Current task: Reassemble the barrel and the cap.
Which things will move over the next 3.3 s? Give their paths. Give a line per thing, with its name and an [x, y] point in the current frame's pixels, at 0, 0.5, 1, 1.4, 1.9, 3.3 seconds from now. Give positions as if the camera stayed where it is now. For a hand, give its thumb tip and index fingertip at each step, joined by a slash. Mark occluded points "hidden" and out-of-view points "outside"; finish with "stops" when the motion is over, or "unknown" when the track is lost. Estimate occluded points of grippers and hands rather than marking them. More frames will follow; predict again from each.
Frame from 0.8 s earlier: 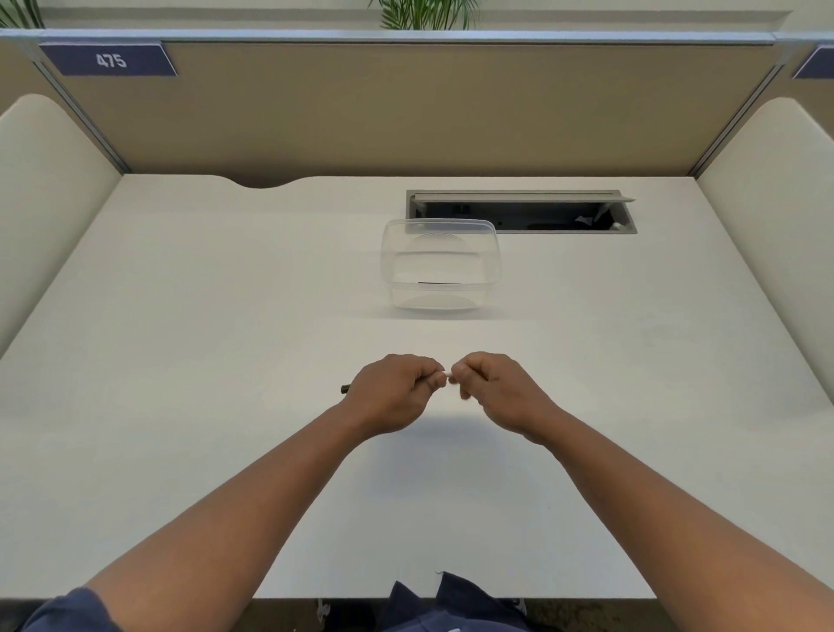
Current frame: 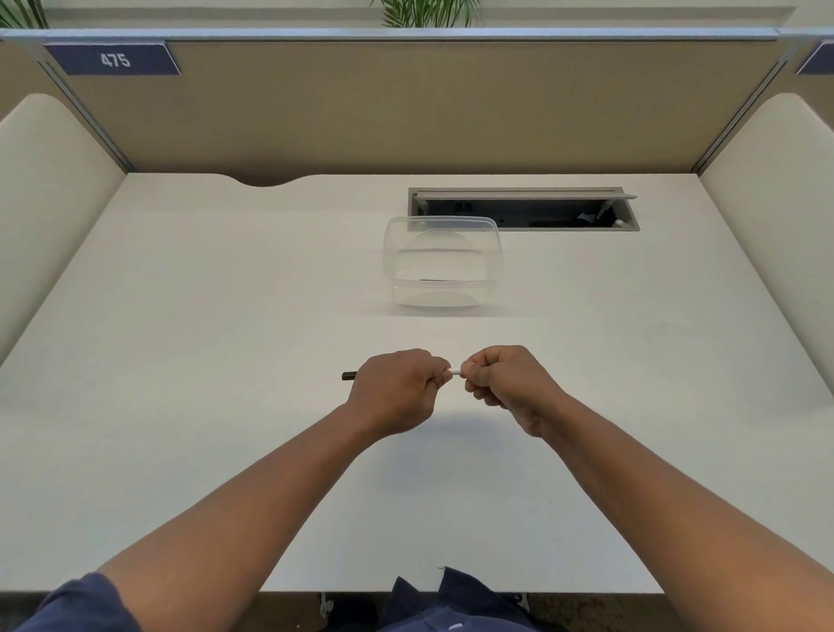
slim white pen with black cap: [408, 374] [417, 384] [416, 384] [423, 385] [412, 381] [446, 366]
left hand: [443, 369]/[428, 387] [443, 375]/[445, 398] [448, 378]/[442, 402] [450, 379]/[448, 402] [450, 379]/[434, 396] [394, 366]/[406, 364]
right hand: [465, 370]/[464, 378] [464, 378]/[463, 381] [468, 383]/[469, 384] [469, 383]/[472, 381] [463, 383]/[464, 381] [490, 369]/[483, 368]

